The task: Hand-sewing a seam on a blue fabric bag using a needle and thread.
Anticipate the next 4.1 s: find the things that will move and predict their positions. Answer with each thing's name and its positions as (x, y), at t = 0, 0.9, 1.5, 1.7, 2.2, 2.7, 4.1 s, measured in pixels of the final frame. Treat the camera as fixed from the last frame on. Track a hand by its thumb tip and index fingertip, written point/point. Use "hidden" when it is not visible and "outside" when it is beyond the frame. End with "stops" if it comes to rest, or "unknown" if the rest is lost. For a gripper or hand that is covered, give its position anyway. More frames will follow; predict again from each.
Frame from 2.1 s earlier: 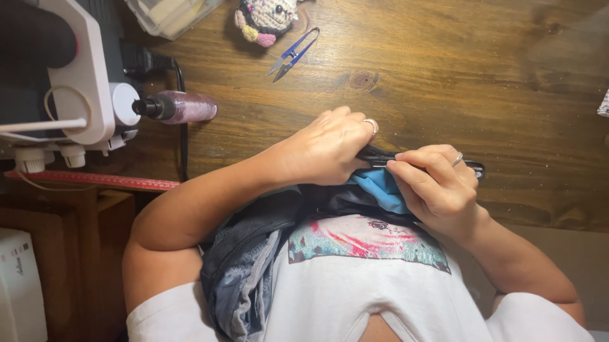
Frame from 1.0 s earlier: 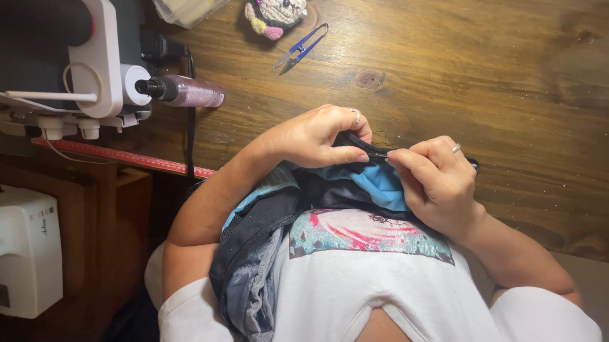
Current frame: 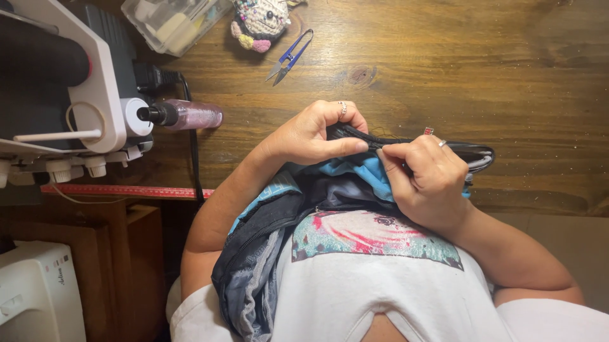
left hand: (365, 143)/(361, 139) (361, 133)/(361, 132) (362, 126)/(364, 132) (361, 124)/(365, 129) (362, 126)/(367, 127) (360, 120)/(360, 127) (358, 138)/(359, 130)
right hand: (385, 148)/(385, 154) (379, 143)/(380, 147) (371, 147)/(377, 149) (378, 146)/(381, 146) (380, 145)/(383, 145) (376, 143)/(379, 142) (386, 149)/(388, 150)

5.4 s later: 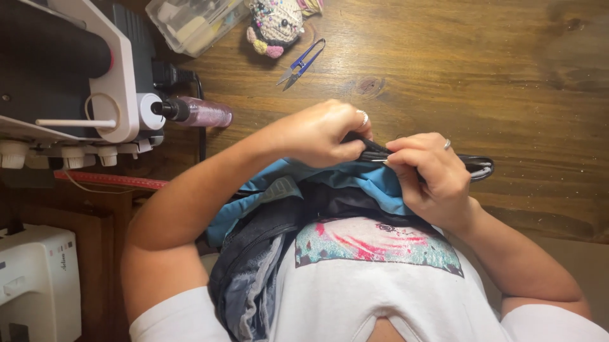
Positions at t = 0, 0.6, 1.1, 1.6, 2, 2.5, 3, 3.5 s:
blue and black fabric bag: (343, 185) (338, 181) (339, 188) (335, 190) (315, 198) (354, 211) (330, 210) (336, 215)
sewing needle with thread: (379, 161) (389, 148) (414, 146) (444, 143) (442, 142) (440, 141) (456, 132) hidden
left hand: (361, 147)/(362, 145) (330, 247)/(335, 221) (292, 190)/(285, 151) (415, 222)/(435, 202) (438, 183)/(416, 162) (348, 171)/(340, 182) (288, 168)/(275, 181) (331, 161)/(327, 153)
right hand: (388, 157)/(389, 161) (405, 142)/(405, 142) (529, 111)/(547, 107) (447, 166)/(443, 160) (431, 183)/(427, 168) (428, 166)/(427, 158) (442, 150)/(444, 151) (393, 162)/(395, 150)

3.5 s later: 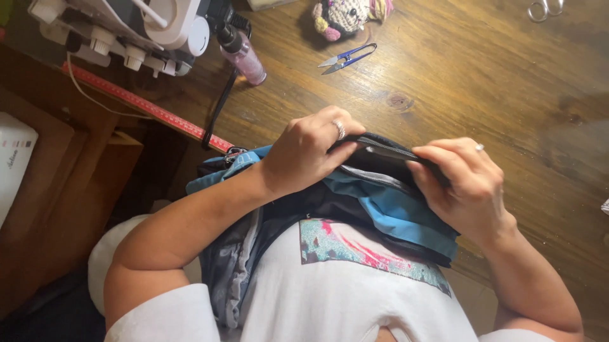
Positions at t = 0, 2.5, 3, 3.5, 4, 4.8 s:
blue and black fabric bag: (343, 193) (383, 195) (388, 193) (388, 194) (382, 191) (360, 189)
left hand: (357, 143)/(358, 133) (381, 173)/(391, 169) (382, 171)/(388, 171) (385, 165)/(390, 172) (383, 165)/(382, 168) (384, 153)/(389, 145)

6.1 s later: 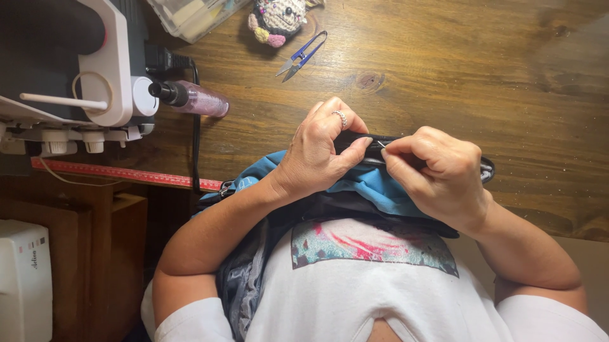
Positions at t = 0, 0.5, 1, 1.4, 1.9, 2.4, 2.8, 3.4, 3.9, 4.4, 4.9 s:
sewing needle with thread: (381, 144) (381, 144) (382, 145) (380, 144) (381, 144) (381, 145) (380, 145) (380, 149) (382, 149) (381, 152) (377, 158)
left hand: (366, 141)/(365, 135) (365, 142)/(364, 136) (365, 142)/(364, 136) (366, 142)/(364, 137) (366, 142)/(364, 137) (365, 142)/(364, 137) (366, 143)/(364, 137) (366, 145)/(358, 149) (365, 143)/(359, 145) (368, 145)/(364, 142) (370, 149)/(366, 147)
right hand: (387, 147)/(387, 152) (387, 148)/(388, 155) (391, 147)/(389, 155) (387, 147)/(387, 154) (390, 146)/(389, 155) (390, 146)/(389, 155) (389, 147)/(388, 155) (388, 153)/(386, 161) (386, 155)/(387, 159) (374, 163)/(383, 159) (374, 172)/(374, 171)

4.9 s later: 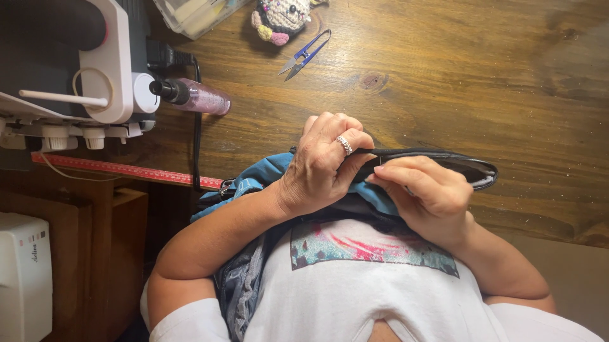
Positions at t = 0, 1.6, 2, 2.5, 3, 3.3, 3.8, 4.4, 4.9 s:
blue and black fabric bag: (356, 197) (357, 196) (362, 200) (369, 200) (372, 202) (370, 201) (359, 197) stops
sewing needle with thread: (380, 161) hidden hidden (411, 152) (401, 153) (395, 154) (386, 155) (389, 150) (389, 146)
left hand: (373, 152)/(369, 150) (367, 156)/(376, 146) (369, 165)/(369, 163) (373, 156)/(366, 161) (376, 174)/(377, 170) (376, 171)/(381, 165) (375, 157)/(375, 155) (366, 153)/(381, 154) (373, 151)/(379, 155)
right hand: (376, 175)/(377, 174) (449, 12)/(435, 46) (421, 141)/(399, 148) (426, 158)/(404, 162) (417, 163)/(398, 163) (417, 142)/(391, 161) (394, 142)/(386, 154) (393, 138)/(388, 145) (395, 135)/(389, 141)

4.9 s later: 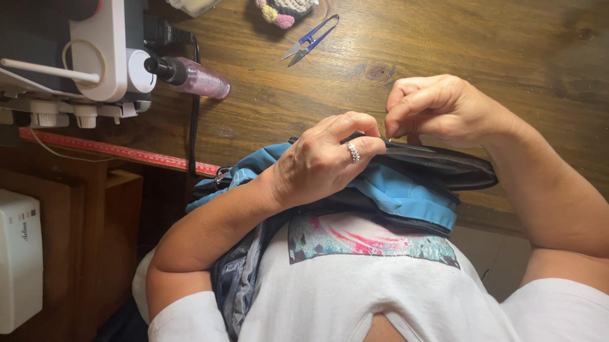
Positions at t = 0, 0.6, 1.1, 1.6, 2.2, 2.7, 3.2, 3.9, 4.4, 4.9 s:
blue and black fabric bag: (360, 188) (359, 192) (345, 191) (349, 192) (353, 193) (354, 196) stops
sewing needle with thread: (390, 141) (383, 141) (373, 162) (367, 168) hidden hidden (383, 167) (377, 166) stops
left hand: (374, 144)/(379, 149) (373, 152)/(374, 157) (374, 148)/(370, 141) (373, 155)/(373, 141) (367, 153)/(368, 155) (375, 159)/(372, 159) (374, 156)/(372, 154) (370, 163)/(371, 162) (371, 164)/(374, 162) (371, 155)/(377, 148)
right hand: (397, 129)/(390, 135) (395, 128)/(387, 139) (385, 161)/(381, 152) (386, 168)/(373, 160) (566, 278)/(559, 278) (498, 280)/(497, 271) (392, 172)/(394, 175) (387, 168)/(388, 173) stops

